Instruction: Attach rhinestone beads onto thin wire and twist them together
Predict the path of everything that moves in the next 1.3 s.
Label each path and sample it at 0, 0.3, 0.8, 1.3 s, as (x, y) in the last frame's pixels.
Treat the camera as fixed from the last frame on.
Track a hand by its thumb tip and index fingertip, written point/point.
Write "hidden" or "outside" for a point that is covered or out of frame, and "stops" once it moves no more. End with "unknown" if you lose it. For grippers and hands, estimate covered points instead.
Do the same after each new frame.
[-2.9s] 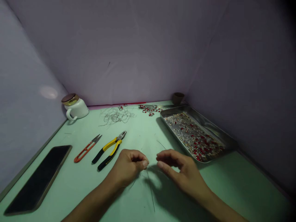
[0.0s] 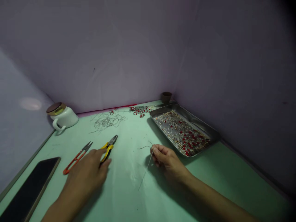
yellow and black pliers: (108, 147) (108, 147) (117, 153) (127, 161)
thin twisted wire sprig: (151, 153) (150, 154) (159, 147) (144, 138)
left hand: (110, 160)/(109, 155) (99, 166)/(103, 162) unknown
right hand: (152, 147)/(153, 154) (150, 150)/(151, 156) (162, 141)/(160, 146) (145, 134)/(143, 141)

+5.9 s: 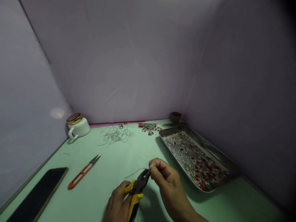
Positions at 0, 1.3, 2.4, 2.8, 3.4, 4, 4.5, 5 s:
yellow and black pliers: (136, 191) (138, 190) hidden hidden (117, 170) stops
thin twisted wire sprig: (149, 170) (149, 168) (150, 169) (156, 158) (142, 206) (137, 204) (140, 208) (146, 202)
left hand: (129, 201)/(133, 188) (134, 202)/(141, 191) unknown
right hand: (151, 166)/(151, 173) (151, 166)/(151, 171) (150, 167)/(153, 172) (157, 156)/(159, 163) (145, 202)/(145, 207) (142, 204)/(143, 212) (155, 218)/outside (152, 196)/(150, 199)

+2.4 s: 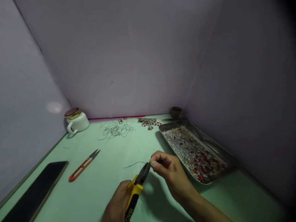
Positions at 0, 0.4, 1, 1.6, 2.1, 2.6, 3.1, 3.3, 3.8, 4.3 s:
thin twisted wire sprig: (149, 163) (155, 152) (141, 197) (136, 196) (139, 200) (145, 194) (150, 205) (149, 203) (147, 205) (144, 203)
right hand: (149, 161)/(151, 166) (156, 150)/(158, 157) (144, 194)/(144, 199) (141, 195)/(142, 203) (153, 208)/(155, 215) (150, 188)/(149, 191) (148, 196)/(151, 199) (148, 195)/(152, 199) (147, 206)/(144, 194) (149, 199)/(145, 187)

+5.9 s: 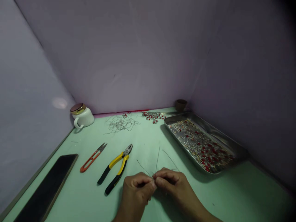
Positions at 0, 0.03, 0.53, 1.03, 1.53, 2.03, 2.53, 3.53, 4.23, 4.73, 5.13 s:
thin twisted wire sprig: (154, 178) (154, 178) (155, 184) (154, 178) (154, 179) (170, 214) outside (159, 183) (158, 182) (163, 171) (165, 169)
right hand: (154, 180)/(153, 182) (154, 179)/(153, 183) (154, 180)/(156, 187) (163, 166)/(161, 173) (165, 165)/(160, 171) (162, 183)/(155, 185) (163, 171)/(157, 180) (159, 182)/(159, 187) (158, 181)/(159, 191) (164, 170)/(162, 177) (166, 166)/(163, 173)

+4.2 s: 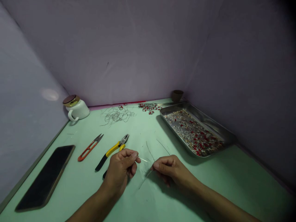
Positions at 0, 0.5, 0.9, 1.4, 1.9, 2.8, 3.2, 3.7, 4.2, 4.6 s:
yellow and black pliers: (120, 145) (120, 145) (122, 147) (139, 164) (133, 157) (116, 149) stops
thin twisted wire sprig: (152, 165) (157, 156) (159, 154) (160, 156) (162, 154) (150, 177) (150, 178) (139, 159) (147, 166) (154, 179)
left hand: (139, 153)/(137, 156) (116, 162)/(117, 158) (113, 165)/(120, 158) (124, 196)/(133, 184) (119, 182)/(128, 174) (146, 183)/(148, 189) (151, 178)/(150, 181) (138, 161)/(135, 164) (148, 170)/(147, 169) (156, 183)/(153, 187)
right hand: (152, 165)/(153, 173) (158, 155)/(156, 161) (160, 151)/(157, 158) (161, 152)/(160, 159) (162, 153)/(162, 159) (153, 180)/(154, 181) (150, 180)/(152, 181) (158, 160)/(152, 161) (154, 168)/(152, 166) (155, 173)/(157, 176)

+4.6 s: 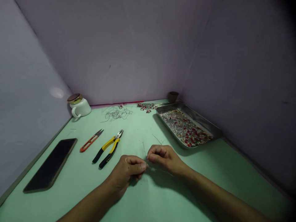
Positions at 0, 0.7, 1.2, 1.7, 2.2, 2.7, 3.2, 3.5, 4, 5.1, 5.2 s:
thin twisted wire sprig: (147, 162) (144, 157) (145, 160) (148, 168) (156, 183) (141, 156) (143, 158) (141, 156) (138, 153) stops
left hand: (148, 165)/(146, 170) (146, 161)/(143, 170) (147, 164)/(144, 170) (150, 170)/(147, 177) (158, 191)/(157, 197) (143, 161)/(141, 170) (144, 160)/(141, 168) (142, 157)/(138, 166) (141, 154)/(137, 161) stops
right hand: (148, 157)/(149, 160) (144, 154)/(145, 159) (149, 148)/(148, 154) (158, 140)/(151, 144) (146, 158)/(148, 166) (146, 152)/(144, 149) (144, 156)/(146, 159) (145, 153)/(147, 156) (188, 115)/(183, 114) (193, 136)/(188, 134) (192, 137)/(188, 134)

